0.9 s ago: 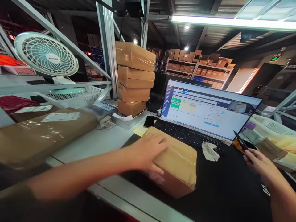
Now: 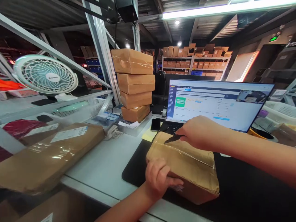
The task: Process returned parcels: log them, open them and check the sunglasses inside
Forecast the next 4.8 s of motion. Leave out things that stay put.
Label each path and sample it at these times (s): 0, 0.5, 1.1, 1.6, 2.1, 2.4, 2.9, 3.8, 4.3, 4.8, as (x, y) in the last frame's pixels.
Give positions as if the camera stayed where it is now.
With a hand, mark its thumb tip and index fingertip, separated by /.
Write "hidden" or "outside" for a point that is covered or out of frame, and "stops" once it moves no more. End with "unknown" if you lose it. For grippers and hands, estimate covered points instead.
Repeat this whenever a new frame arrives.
taped brown cardboard parcel: (184, 166) (183, 164) (186, 164) (184, 161) (189, 160) (189, 162) (190, 164) (187, 166) (190, 164) (189, 163)
black utility knife: (175, 138) (197, 147) (255, 173) hidden hidden hidden (202, 137) (185, 141) (208, 151) (235, 163)
left hand: (184, 186)/(171, 169) (186, 186)/(171, 164) (181, 175)/(174, 153) (183, 162)/(173, 150) (185, 156)/(173, 149) (184, 155)/(172, 149) (171, 141)/(167, 140) (162, 140)/(165, 133) (183, 163)/(179, 150) (190, 164)/(177, 151)
right hand: (180, 137)/(181, 138) (206, 146)/(206, 150) (264, 174)/(252, 169) (230, 159)/(222, 152) (228, 160)/(218, 154) (232, 150)/(224, 142) (211, 142)/(203, 136) (192, 141)/(184, 145) unknown

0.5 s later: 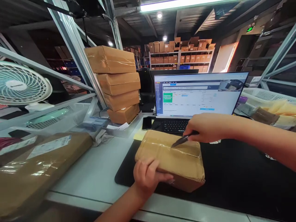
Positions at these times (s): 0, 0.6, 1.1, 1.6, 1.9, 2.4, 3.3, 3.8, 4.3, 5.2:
taped brown cardboard parcel: (170, 159) (174, 158) (173, 155) (177, 154) (178, 155) (177, 158) (173, 160) (176, 158) (177, 156) (177, 155)
black utility knife: (183, 140) (234, 155) hidden hidden hidden (188, 129) (171, 136) (193, 142) (218, 149) (184, 130)
left hand: (174, 179)/(159, 161) (171, 169)/(163, 149) (171, 156)/(162, 147) (172, 151)/(162, 145) (171, 149)/(161, 146) (157, 139)/(153, 138) (146, 139)/(152, 131) (167, 158)/(167, 146) (176, 158)/(165, 147) (170, 154)/(162, 146)
right hand: (190, 138)/(190, 141) (241, 155)/(232, 152) (214, 146)/(206, 141) (213, 147)/(204, 143) (217, 137)/(210, 131) (196, 133)/(189, 128) (178, 135)/(171, 140) unknown

